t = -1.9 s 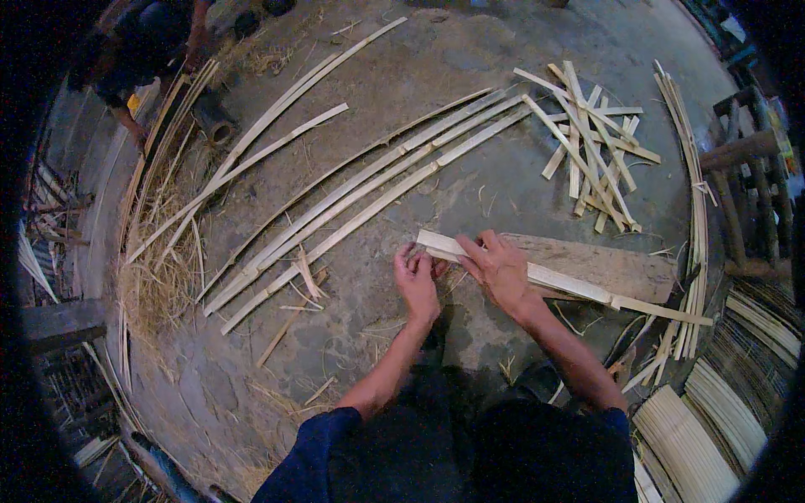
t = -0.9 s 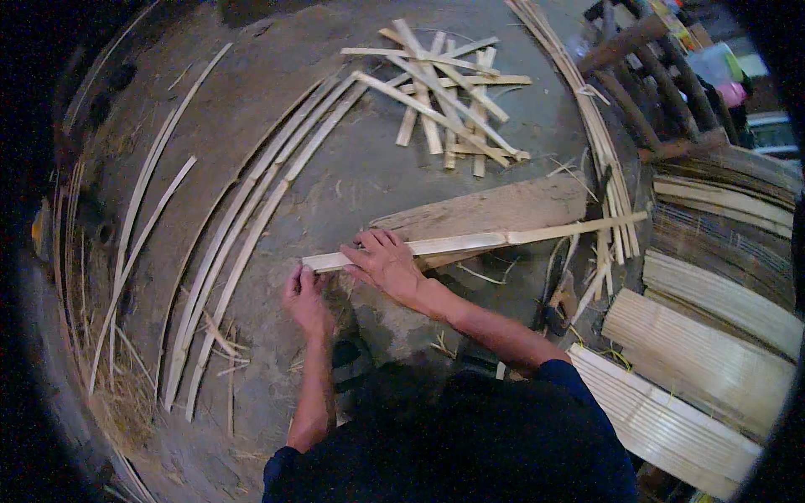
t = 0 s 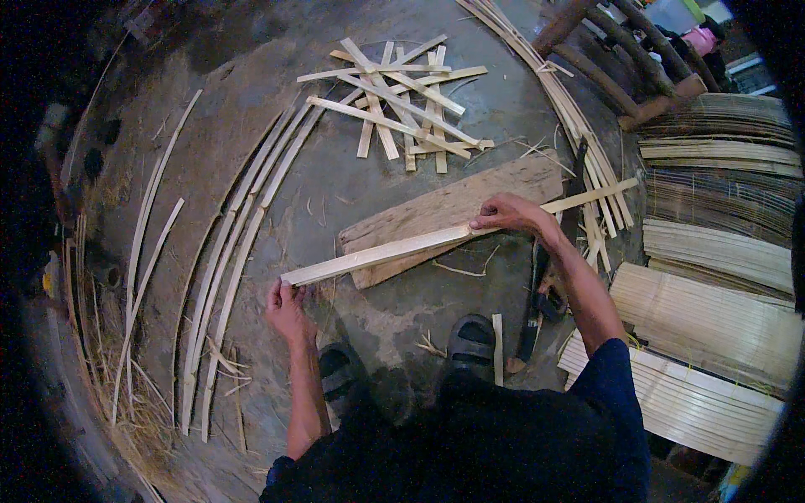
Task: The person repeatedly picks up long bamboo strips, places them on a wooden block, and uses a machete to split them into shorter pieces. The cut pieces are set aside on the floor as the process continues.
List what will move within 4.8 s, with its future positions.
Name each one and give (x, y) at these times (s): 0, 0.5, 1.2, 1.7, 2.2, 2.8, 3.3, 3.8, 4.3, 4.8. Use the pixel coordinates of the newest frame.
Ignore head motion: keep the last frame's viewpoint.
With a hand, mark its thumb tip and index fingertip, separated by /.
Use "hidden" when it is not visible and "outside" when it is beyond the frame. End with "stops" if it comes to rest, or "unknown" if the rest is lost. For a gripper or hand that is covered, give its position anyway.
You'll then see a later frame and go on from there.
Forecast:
hand saw with wooden handle: (557, 279) (557, 279) (557, 279) (564, 233) (571, 254) (471, 228) (486, 254) (486, 257) (488, 255) (468, 213)
short bamboo measuring strip: (384, 251) (373, 236) (348, 228) (345, 239) (331, 223) (328, 226) (334, 230) (332, 228) (336, 220) (332, 211)
long pale bamboo strip: (465, 231) (523, 172) (469, 110) (501, 111) (456, 110) (456, 114) (463, 129) (456, 126) (454, 130) (525, 136)
left hand: (282, 284)/(279, 278) (353, 250)/(321, 221) (412, 183)/(398, 174) (415, 187)/(399, 184) (399, 172)/(388, 162) (400, 177)/(385, 160) (400, 188)/(390, 168) (398, 182)/(389, 163) (398, 176)/(389, 163) (416, 157)/(404, 146)
right hand: (475, 226)/(489, 223) (442, 206)/(466, 190) (549, 255)/(556, 240) (537, 313)/(549, 295) (567, 329)/(579, 307) (516, 322)/(522, 283) (527, 331)/(529, 295) (527, 340)/(534, 303) (528, 327)/(535, 292) (501, 262)/(507, 236)

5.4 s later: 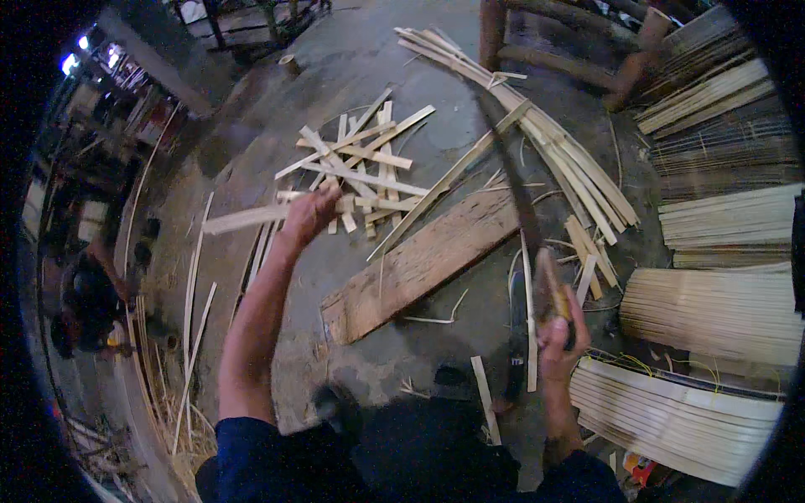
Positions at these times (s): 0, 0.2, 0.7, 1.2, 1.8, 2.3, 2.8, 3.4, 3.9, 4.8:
hand saw with wooden handle: (531, 233) (600, 260) (565, 271) (560, 259) (560, 259) (560, 259) (560, 259) (560, 259) (560, 259) (560, 273)
short bamboo measuring strip: (267, 216) (307, 244) (307, 244) (306, 244) (294, 221) (307, 330) (308, 330) (321, 322) (302, 324) (292, 313)
long pale bamboo strip: (449, 179) (449, 179) (436, 151) (337, 301) (325, 313) (327, 309) (318, 313) (332, 304) (343, 291) (349, 223)
left hand: (336, 217)/(339, 192) (391, 221)/(386, 190) (386, 196)/(383, 193) (293, 337)/(292, 319) (278, 350)/(268, 349) (270, 353)/(266, 349) (273, 349)/(264, 347) (271, 350)/(260, 347) (349, 304)/(326, 272) (343, 260)/(335, 264)
right hand: (559, 317)/(568, 288) (599, 339)/(609, 317) (526, 348)/(558, 324) (374, 233)/(374, 224) (347, 227)/(342, 207) (343, 320)/(329, 306) (338, 322)/(327, 308) (366, 283)/(384, 275) (362, 287)/(375, 272) (523, 370)/(538, 346)

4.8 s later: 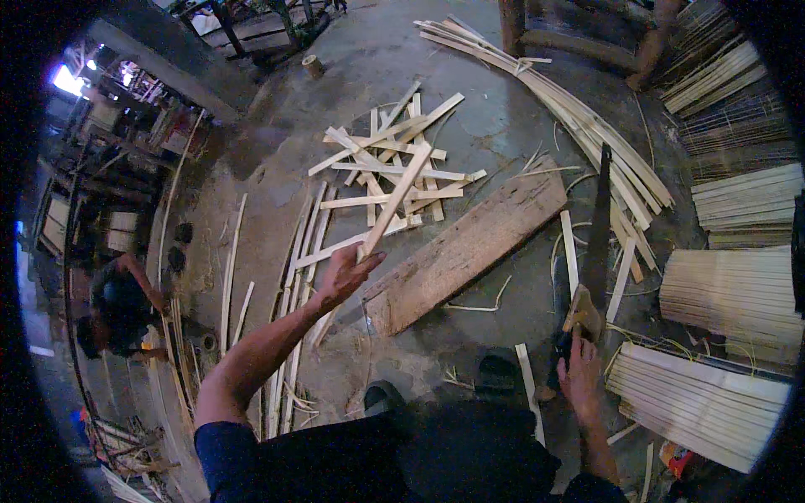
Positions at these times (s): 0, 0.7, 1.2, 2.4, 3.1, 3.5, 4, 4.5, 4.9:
hand saw with wooden handle: (595, 258) (504, 291) (420, 279) (378, 244) (497, 250) (600, 246) (579, 246) (572, 263) (572, 263)
short bamboo measuring strip: (330, 314) (346, 301) (344, 302) (335, 303) (345, 289) (343, 230) stops
long pale bamboo strip: (384, 220) (400, 227) (402, 226) (389, 218) (359, 283) (366, 216) stops
left hand: (380, 259)/(371, 263) (403, 240)/(392, 238) (390, 241)/(386, 241) (378, 235)/(376, 235) (402, 241)/(399, 221) (385, 214)/(379, 167) (269, 257)/(271, 235) (343, 348)/(337, 329) (313, 357)/(299, 343)
right hand: (564, 359)/(578, 334) (517, 339)/(530, 310) (467, 358)/(468, 323) (421, 301)/(418, 265) (506, 290)/(509, 251) (603, 304)/(616, 279) (572, 320)/(587, 294) (499, 263)/(500, 250) (429, 281)/(426, 271)

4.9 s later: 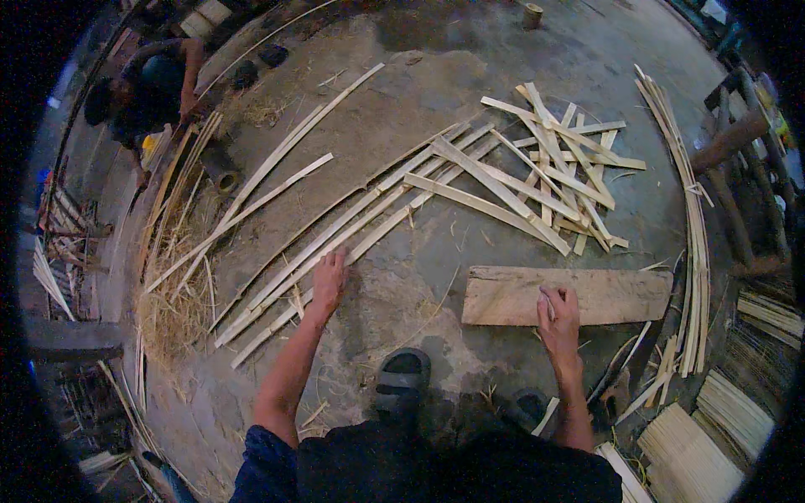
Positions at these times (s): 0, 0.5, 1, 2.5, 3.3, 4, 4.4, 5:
short bamboo measuring strip: (497, 189) (497, 189) (497, 189) (621, 224) (450, 324) (437, 322) (449, 320) (447, 317)
long pale bamboo strip: (352, 255) (370, 254) (275, 252) (508, 296) (516, 324) (542, 321) (528, 325) (530, 325)
short cut bamboo slat: (475, 204) (467, 195) (626, 188) (605, 196) stops
left hand: (344, 272)/(341, 249) (350, 284)/(342, 273) (258, 271)/(246, 258) (462, 295)/(469, 292) (350, 320)/(350, 315) (353, 317)/(354, 316) (352, 316)/(353, 314) (351, 314)/(348, 312)
right hand: (545, 302)/(547, 290) (501, 221)/(507, 203) (630, 197)/(611, 195) (634, 287)/(639, 268) (465, 338)/(459, 316) (452, 331)/(447, 309) (541, 315)/(545, 306) (537, 323)/(546, 318)

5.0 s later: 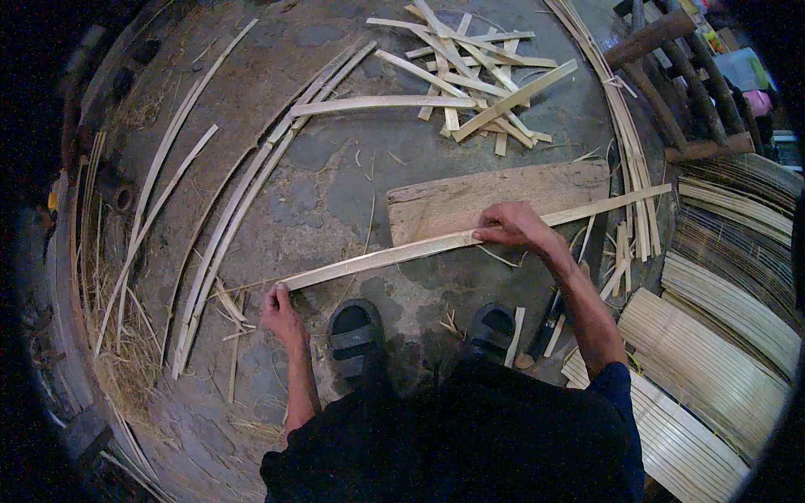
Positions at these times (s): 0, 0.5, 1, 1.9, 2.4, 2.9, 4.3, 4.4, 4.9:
hand saw with wooden handle: (591, 258) (591, 258) (591, 258) (591, 246) (512, 196) (516, 207) (599, 258) stops
short bamboo measuring strip: (380, 258) (368, 253) (419, 175) (390, 198) (388, 191) (388, 187) (653, 206) (672, 206) (708, 85)
long pale bamboo strip: (470, 238) (545, 193) (490, 94) (514, 122) (505, 116) (505, 111) (614, 117) (589, 108) (560, 203)
left hand: (281, 286)/(278, 285) (457, 235)/(448, 195) (414, 181)/(403, 177) (468, 155)/(459, 142) (460, 154)/(448, 137) (465, 153)/(454, 135) (603, 173)/(594, 151) (604, 180)/(600, 154) outside
right hand: (477, 235)/(485, 229) (469, 217)/(482, 204) (553, 263)/(561, 244) (594, 317)/(605, 302) (535, 296)/(548, 259) (540, 285)/(550, 249) (545, 160)/(570, 131) (542, 142)/(551, 122) (503, 237)/(494, 226)

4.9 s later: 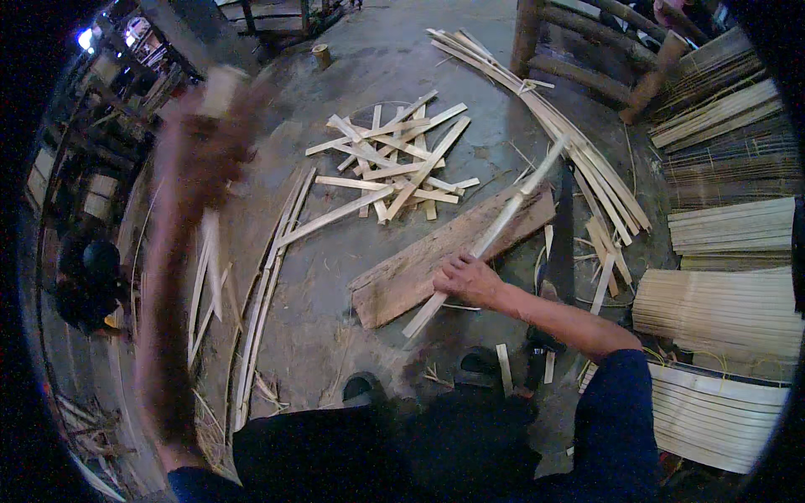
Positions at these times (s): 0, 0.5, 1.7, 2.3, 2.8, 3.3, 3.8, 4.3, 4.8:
short bamboo measuring strip: (214, 226) (341, 308) (341, 308) (341, 308) (341, 308) (341, 308) (359, 260) (369, 259) (341, 269)
long pale bamboo strip: (491, 236) (377, 217) (320, 219) (398, 275) (301, 223) (248, 331) (282, 346) (355, 320) (378, 305)
short cut bamboo slat: hidden hidden (433, 171) (499, 221) (492, 236) (370, 254) (374, 245) (376, 189) (376, 189)
left hand: (275, 133)/(267, 141) (339, 257)/(353, 246) (322, 310)/(322, 306) (348, 330)/(345, 326) (318, 302)/(327, 296) (287, 339)/(286, 328) (305, 336)/(305, 327) (352, 346)/(348, 343) (349, 336)/(345, 320)
right hand: (447, 290)/(435, 284) (351, 236)/(357, 231) (503, 218)/(501, 209) (608, 220)/(607, 216) (628, 205)/(613, 206) (467, 275)/(469, 277) (431, 242)/(434, 241) (478, 225)/(469, 231) (457, 229)/(446, 237)

